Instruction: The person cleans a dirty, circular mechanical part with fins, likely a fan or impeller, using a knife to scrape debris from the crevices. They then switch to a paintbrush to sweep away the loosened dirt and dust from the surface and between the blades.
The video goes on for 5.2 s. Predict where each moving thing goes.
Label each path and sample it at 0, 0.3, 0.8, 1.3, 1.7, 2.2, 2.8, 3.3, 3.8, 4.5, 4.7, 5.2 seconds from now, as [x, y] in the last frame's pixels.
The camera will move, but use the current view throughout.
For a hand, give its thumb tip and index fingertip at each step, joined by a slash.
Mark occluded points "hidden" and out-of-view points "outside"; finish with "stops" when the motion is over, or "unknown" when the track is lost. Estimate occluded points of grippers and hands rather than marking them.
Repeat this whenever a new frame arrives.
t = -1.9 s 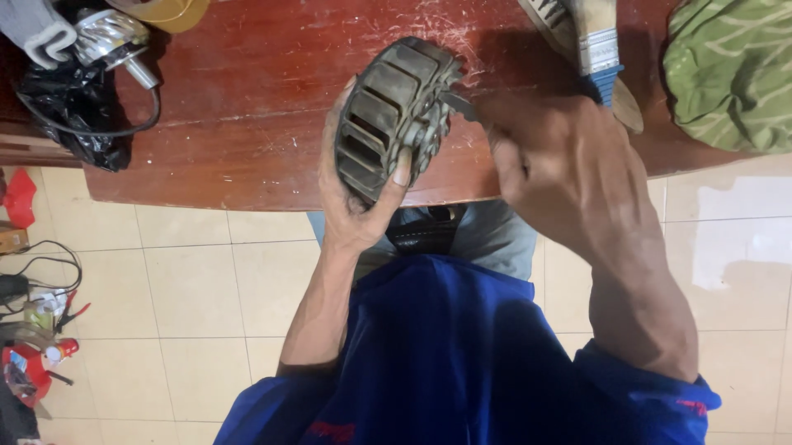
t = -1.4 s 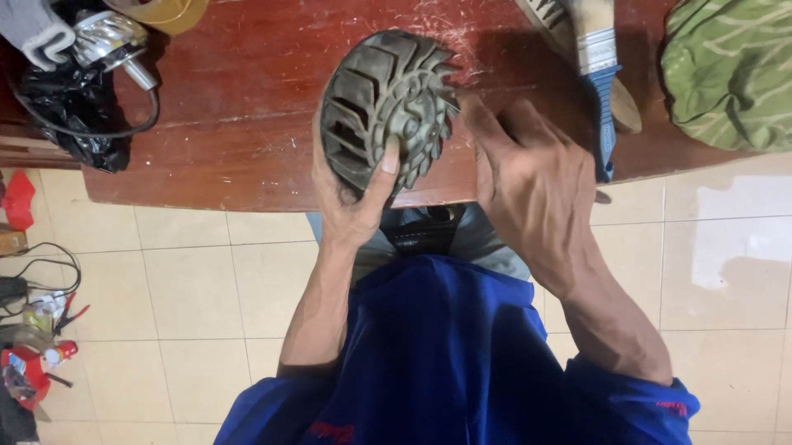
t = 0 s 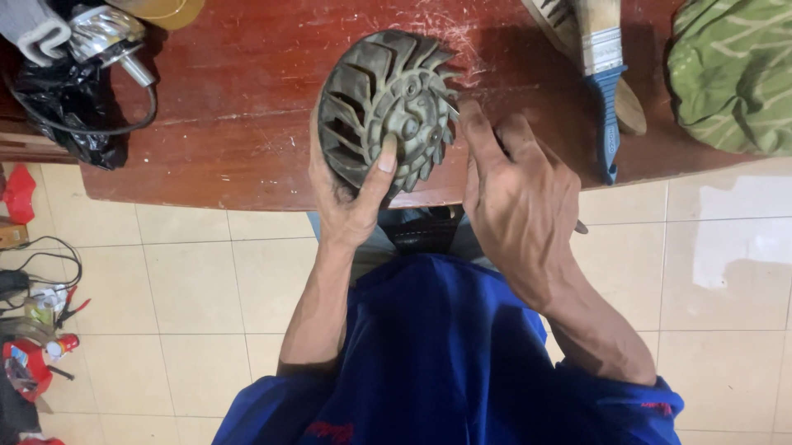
right hand: [483, 144]/[468, 102] [480, 146]/[472, 99] [485, 143]/[473, 107] [481, 135]/[474, 100] [491, 134]/[470, 106] [488, 135]/[471, 101] [474, 141]/[463, 105] [496, 134]/[467, 105] [491, 127]/[475, 94] [483, 133]/[469, 103] [480, 141]/[465, 106] [478, 133]/[471, 97]

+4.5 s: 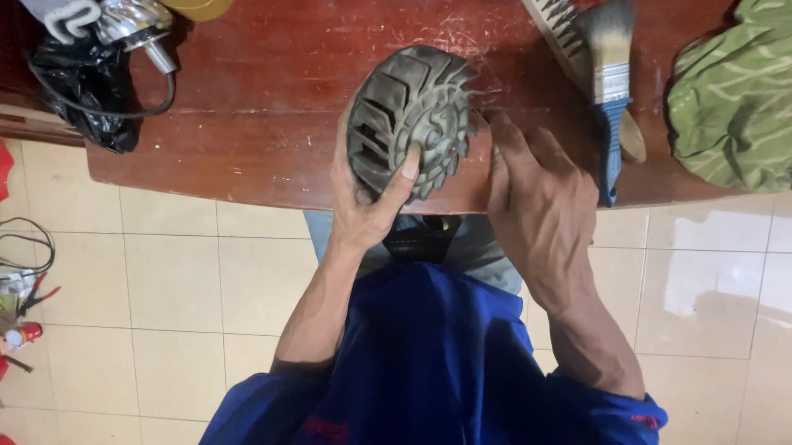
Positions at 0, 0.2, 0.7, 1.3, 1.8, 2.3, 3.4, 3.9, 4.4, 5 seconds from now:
knife with dark handle: [526, 167] [524, 168] [525, 168] [535, 177] [551, 187] [562, 179] [541, 166] [558, 141] [595, 115] [566, 144]
left hand: [414, 154]/[369, 89] [413, 155]/[372, 92] [416, 155]/[375, 95] [414, 151]/[372, 90] [426, 161]/[378, 89] [417, 152]/[382, 86] [413, 144]/[381, 84] [417, 146]/[389, 89] [416, 149]/[386, 89] [421, 144]/[390, 83]
right hand: [501, 146]/[490, 116] [496, 153]/[485, 119] [496, 145]/[493, 111] [505, 150]/[494, 118] [538, 158]/[503, 132] [509, 145]/[516, 135] [507, 126]/[501, 121] [533, 117]/[519, 120] [557, 112]/[527, 114] [541, 127]/[524, 129]

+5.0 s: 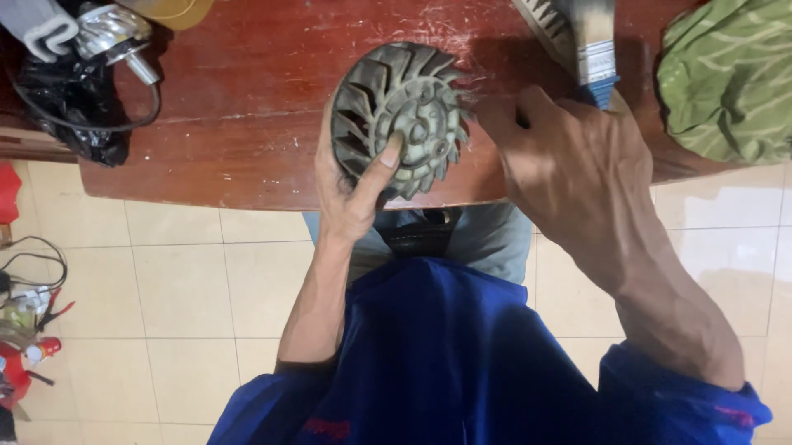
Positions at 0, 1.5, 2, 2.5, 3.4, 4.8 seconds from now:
knife with dark handle: [542, 133] [536, 171] [513, 171] [508, 166] [526, 172] [515, 144]
left hand: [395, 142]/[361, 83] [394, 145]/[358, 87] [392, 145]/[353, 84] [391, 141]/[353, 82] [393, 147]/[354, 87] [373, 132]/[335, 89]
right hand: [515, 118]/[499, 121] [504, 132]/[483, 96] [500, 146]/[480, 107] [487, 143]/[475, 99] [507, 148]/[484, 107] [502, 137]/[501, 113]

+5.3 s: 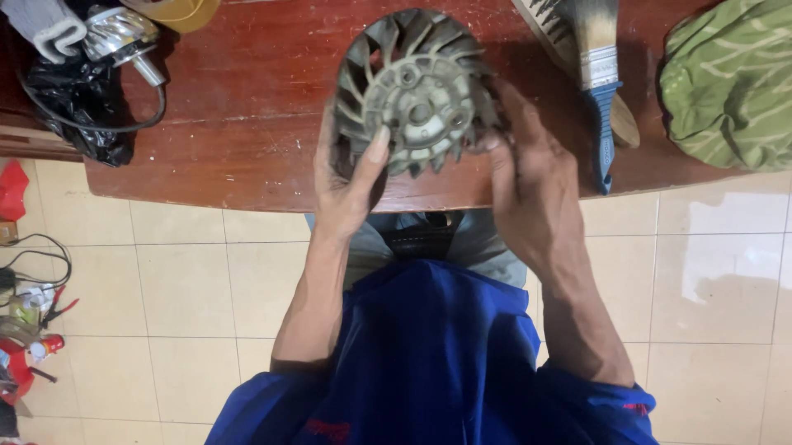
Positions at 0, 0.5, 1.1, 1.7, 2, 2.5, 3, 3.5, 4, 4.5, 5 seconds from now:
gray finned impeller: [413, 91] [421, 103] [430, 110] [435, 113] [443, 113] [437, 105] [436, 111] [420, 108] [409, 112] stops
knife with dark handle: [515, 142] [510, 141] [506, 199] [532, 205] [562, 201] [543, 189] [554, 192] [541, 180] [519, 169] [510, 153] [504, 153]
left hand: [383, 135]/[361, 89] [413, 148]/[371, 90] [420, 159]/[366, 104] [425, 166]/[378, 103] [430, 165]/[391, 101] [436, 161]/[386, 94] [440, 161]/[384, 103] [428, 151]/[370, 97] [422, 148]/[369, 100] [416, 142]/[378, 105] [414, 143]/[366, 100]
right hand: [494, 135]/[496, 81] [501, 125]/[483, 67] [475, 172]/[468, 148] [507, 193]/[474, 139] [511, 163]/[489, 140] [521, 160]/[492, 123] [522, 151]/[502, 110] [494, 132]/[489, 112] [479, 119]/[477, 90] [487, 115]/[473, 76] [466, 111]/[465, 81]

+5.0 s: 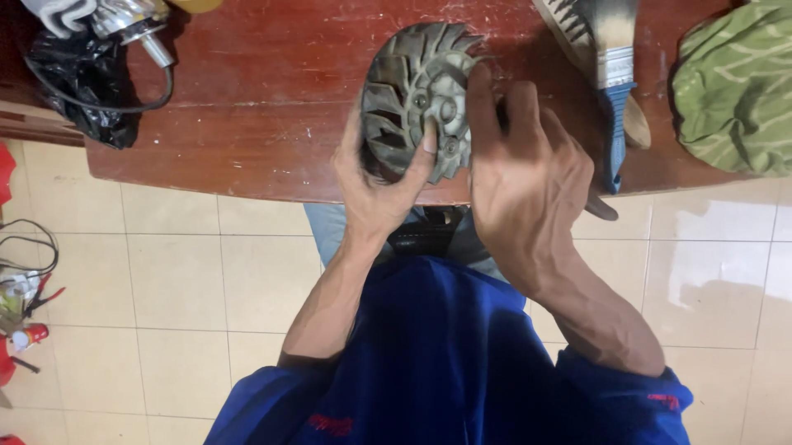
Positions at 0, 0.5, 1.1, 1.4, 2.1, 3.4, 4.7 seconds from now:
gray finned impeller: [422, 103] [427, 101] [409, 73] [421, 73] [430, 78] [452, 84] [452, 80]
knife with dark handle: [531, 143] [527, 132] [518, 72] [526, 68] [555, 90] stops
blue-handled paintbrush: [615, 79] [615, 79] [615, 79] [615, 79] [624, 73] [515, 146] [489, 154]
left hand: [431, 132]/[384, 87] [432, 128]/[394, 88] [385, 120]/[329, 68] [401, 121]/[344, 70] [420, 124]/[363, 73] [440, 132]/[385, 68] [435, 137]/[376, 72]
right hand: [487, 101]/[488, 70] [500, 79]/[496, 64] [520, 58]/[520, 49] [500, 43]/[516, 18] [624, 114]/[660, 63] [515, 192]/[520, 192] [518, 198]/[517, 187]

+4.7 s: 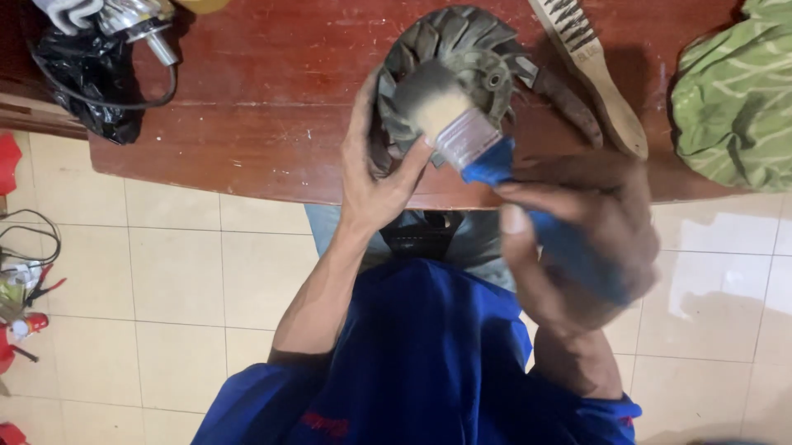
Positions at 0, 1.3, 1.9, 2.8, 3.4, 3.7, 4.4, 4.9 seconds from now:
gray finned impeller: [450, 83] [442, 77] [439, 80] [437, 83] [439, 81] [435, 81] [450, 80] [433, 66]
blue-handled paintbrush: [480, 151] [491, 122] [533, 121] [513, 101] [481, 121] [487, 115] [610, 102] [621, 127]
left hand: [432, 138]/[376, 73] [428, 122]/[371, 58] [434, 124]/[378, 62] [453, 139]/[380, 65] [455, 143]/[380, 64] [453, 133]/[381, 60] [432, 120]/[388, 81] [418, 55]/[398, 9]
right hand: [511, 197]/[510, 187] [516, 170]/[525, 159] [539, 178]/[555, 164] [489, 143]/[489, 145] [477, 188]/[472, 166] [480, 185]/[479, 174] [633, 157]/[647, 132] [674, 185]/[658, 157]

